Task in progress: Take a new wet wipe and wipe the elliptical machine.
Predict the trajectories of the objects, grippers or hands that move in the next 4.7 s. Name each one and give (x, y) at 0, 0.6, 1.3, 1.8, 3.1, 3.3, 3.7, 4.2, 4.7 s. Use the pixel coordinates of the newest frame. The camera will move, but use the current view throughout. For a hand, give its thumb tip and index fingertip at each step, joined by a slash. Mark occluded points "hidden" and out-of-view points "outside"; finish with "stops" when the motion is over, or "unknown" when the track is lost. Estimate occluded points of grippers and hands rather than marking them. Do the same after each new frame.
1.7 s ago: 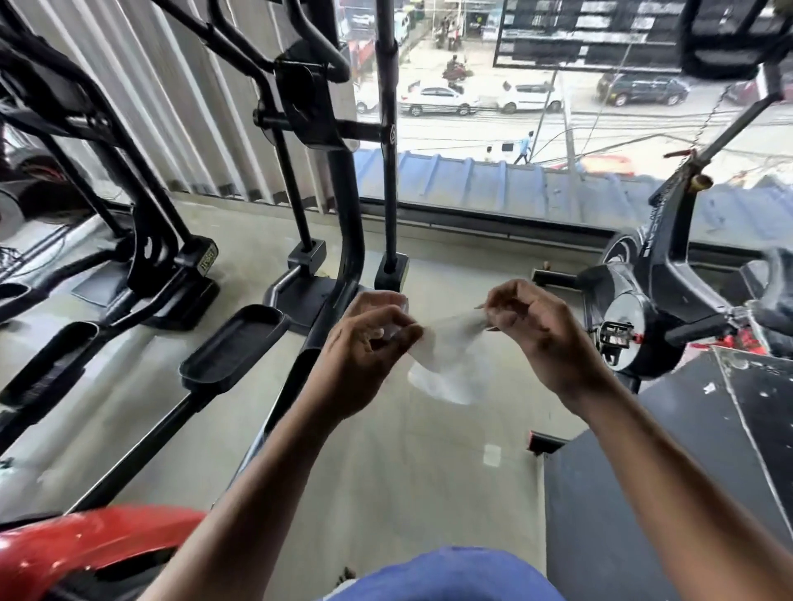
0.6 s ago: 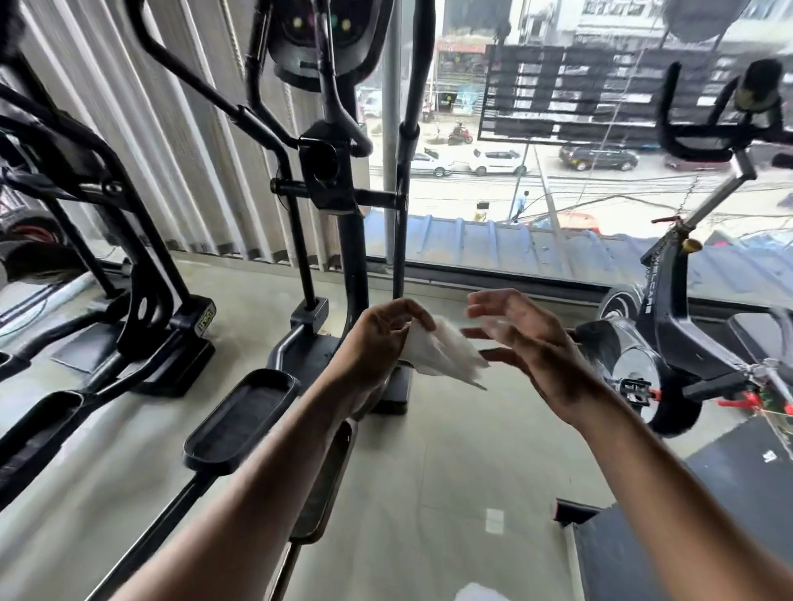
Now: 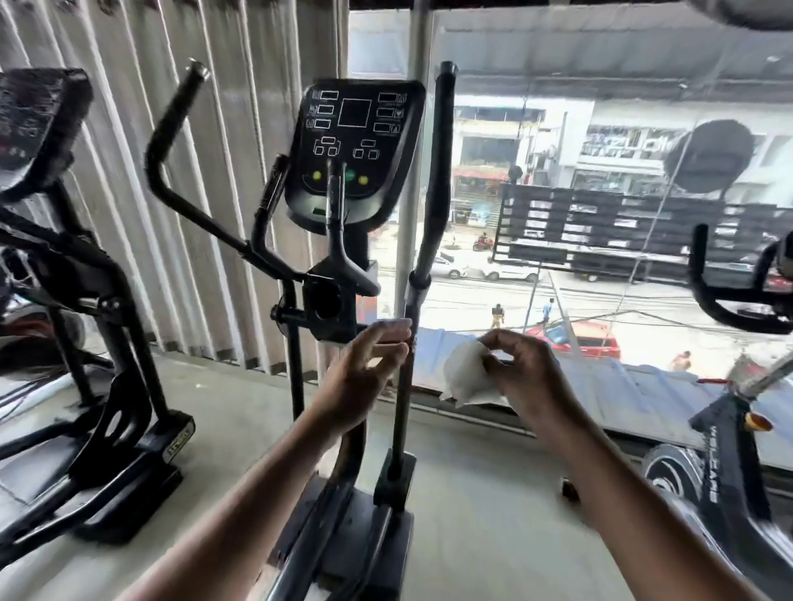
white wet wipe: (470, 374) (450, 127) (437, 87) (429, 89) (430, 132) (430, 116) (432, 134) (436, 152) (433, 163)
left hand: (405, 346)/(414, 327) (365, 211)/(354, 178) (354, 207)/(340, 167) (352, 208)/(340, 169) (346, 200)/(335, 168) (346, 202)/(335, 169) stops
right hand: (475, 358)/(467, 352) (458, 121)/(461, 120) (450, 84)/(443, 84) (441, 79)/(436, 92) (445, 128)/(438, 139) (439, 124)/(431, 128) (442, 132)/(438, 133) (447, 143)/(441, 145) (438, 166)/(433, 160)

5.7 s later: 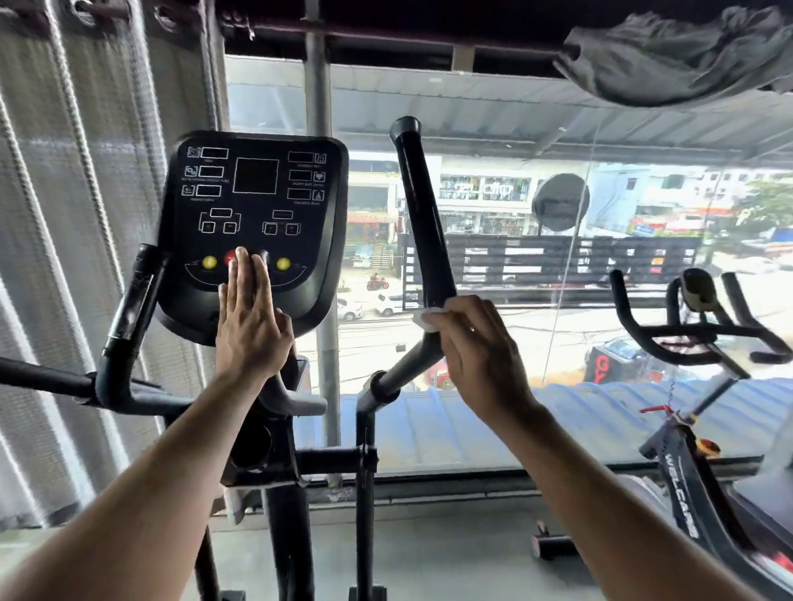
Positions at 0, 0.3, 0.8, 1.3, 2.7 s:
white wet wipe: (426, 318) (447, 418) (386, 392) (399, 380) (413, 359)
left hand: (277, 314)/(252, 259) (396, 272)/(360, 213) (452, 257)/(433, 207) (451, 257)/(432, 210) (448, 239)/(438, 195)
right hand: (454, 332)/(431, 319) (461, 401)/(460, 393) (399, 391)/(398, 391) (408, 384)/(401, 380) (422, 369)/(415, 360)

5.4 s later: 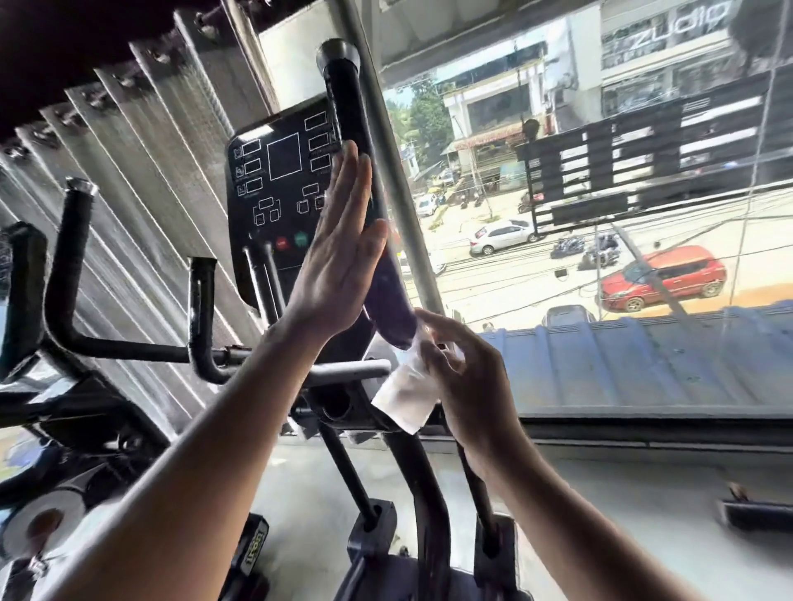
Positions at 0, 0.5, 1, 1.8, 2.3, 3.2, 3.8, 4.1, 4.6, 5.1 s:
white wet wipe: (410, 390) (356, 413) hidden hidden hidden (369, 340) (336, 103) (343, 171) (360, 270) (360, 276)
left hand: (362, 231)/(353, 175) (293, 291)/(256, 255) (281, 294)/(253, 263) (281, 297)/(252, 265) (280, 300)/(251, 265) (284, 293)/(254, 252) (274, 286)/(254, 250) (279, 287)/(253, 251) (281, 288)/(255, 251) (290, 292)/(261, 251)
right hand: (420, 355)/(411, 327) (377, 428)/(370, 429) (404, 356)/(408, 349) (360, 342)/(340, 368) (402, 362)/(404, 362) (367, 302)/(369, 329) (333, 96)/(337, 103) (343, 155)/(345, 168) (351, 266)/(371, 267) (371, 283)/(362, 289)

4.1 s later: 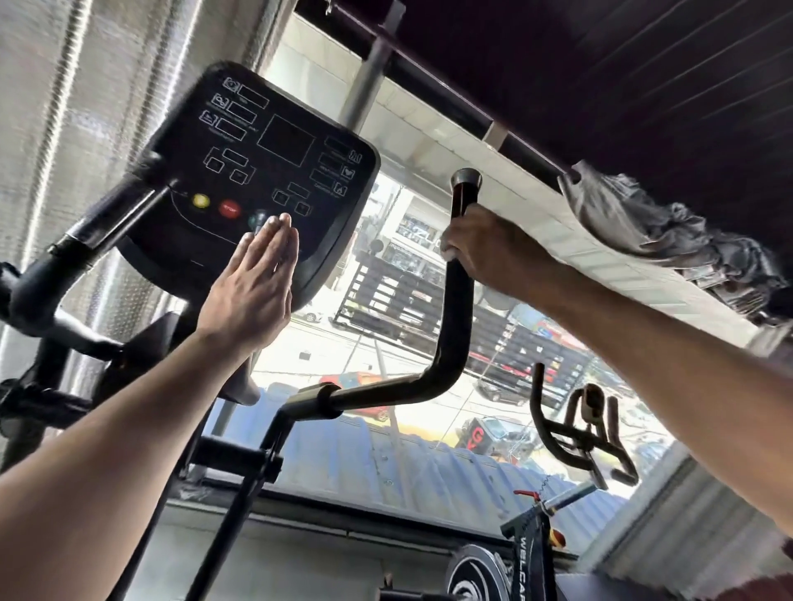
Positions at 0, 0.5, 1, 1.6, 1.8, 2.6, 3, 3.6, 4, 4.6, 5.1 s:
white wet wipe: (447, 253) (445, 333) (452, 341) (429, 475) (406, 534) (403, 486) (354, 433) (363, 382) (350, 389) (386, 380) (388, 380)
left hand: (279, 274)/(284, 226) (277, 276)/(284, 227) (273, 282)/(286, 230) (312, 397)/(297, 343) (348, 505)/(325, 450) (352, 500)/(349, 486) (327, 474)/(312, 467) (417, 457)/(418, 446) (445, 323)/(477, 286) (440, 278)/(464, 236) (437, 281)/(458, 236)
right hand: (457, 245)/(452, 253) (451, 330)/(446, 335) (460, 351)/(447, 350) (430, 480)/(433, 460) (405, 548)/(407, 529) (405, 489)/(399, 480) (354, 441)/(356, 427) (364, 387)/(366, 382) (352, 398)/(355, 392) (385, 392)/(397, 382) (380, 388)/(390, 383)

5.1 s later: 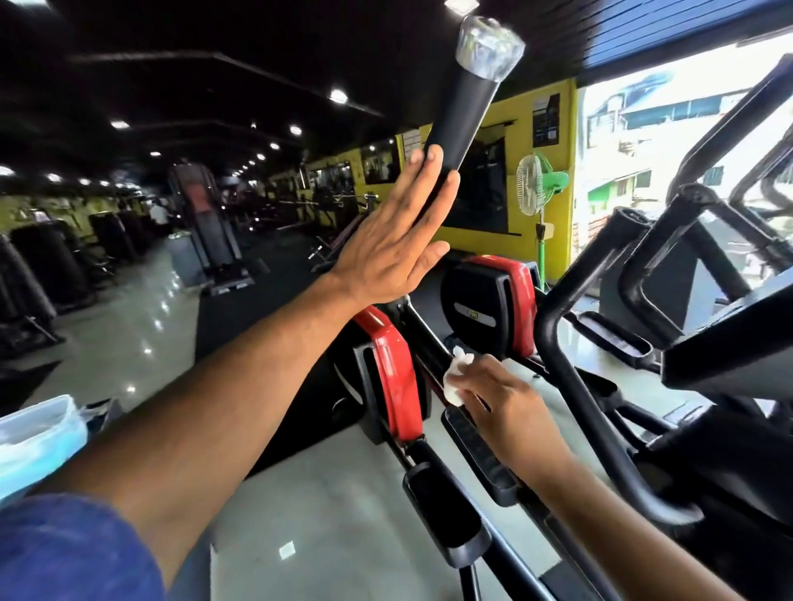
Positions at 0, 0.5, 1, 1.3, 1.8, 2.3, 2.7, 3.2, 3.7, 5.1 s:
white wet wipe: (457, 375) (529, 462) (516, 144) (484, 108) (418, 237) (400, 278) (455, 106) (416, 200) (386, 208) (398, 323)
left hand: (447, 233)/(452, 166) (432, 249)/(424, 190) (494, 427)/(462, 374) (485, 435)/(460, 374) (493, 447)/(469, 385) (489, 450)/(469, 387) (472, 451)/(468, 384) (463, 438)/(466, 372) (461, 438)/(469, 372) (488, 473)/(487, 408)
right hand: (466, 398)/(458, 392) (532, 480)/(522, 467) (531, 161)/(531, 146) (504, 109)/(493, 97) (423, 243)/(412, 242) (408, 272)/(399, 272) (473, 120)/(456, 102) (422, 267)/(414, 265) (427, 258)/(414, 250) (421, 336)/(404, 344)

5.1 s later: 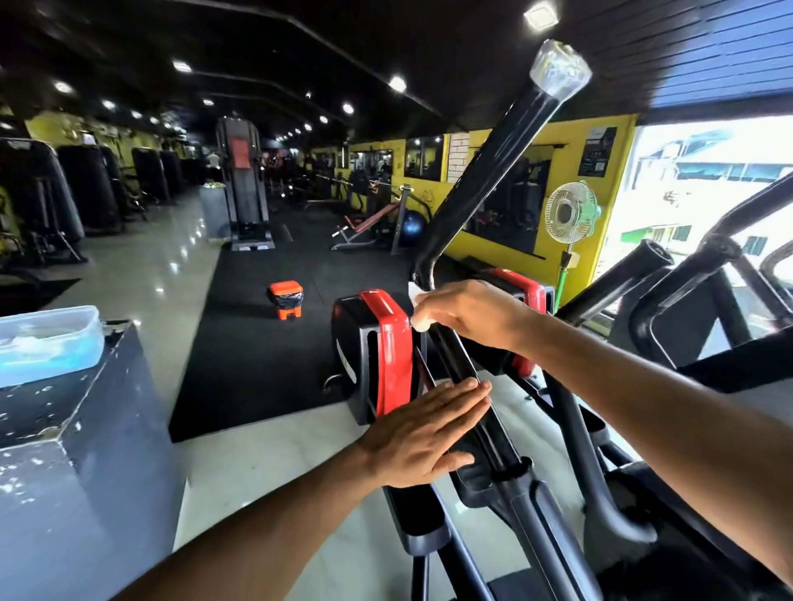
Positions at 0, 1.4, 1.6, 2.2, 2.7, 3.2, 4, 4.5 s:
white wet wipe: (418, 299) (545, 135) (505, 182) (454, 279) (536, 88) (530, 57) (408, 389) (372, 387)
left hand: (468, 449)/(480, 392) (436, 376)/(452, 326) (437, 376)/(449, 324) (403, 307)/(413, 259) (443, 335)/(438, 286) (446, 358)/(436, 299) (384, 383)/(393, 363) (358, 366)/(367, 360)
right hand: (435, 315)/(419, 318) (556, 127)/(563, 110) (511, 180)/(504, 152) (462, 267)/(446, 256) (561, 67)/(526, 74) (541, 39)/(517, 54) (420, 375)/(410, 363) (376, 406)/(377, 368)

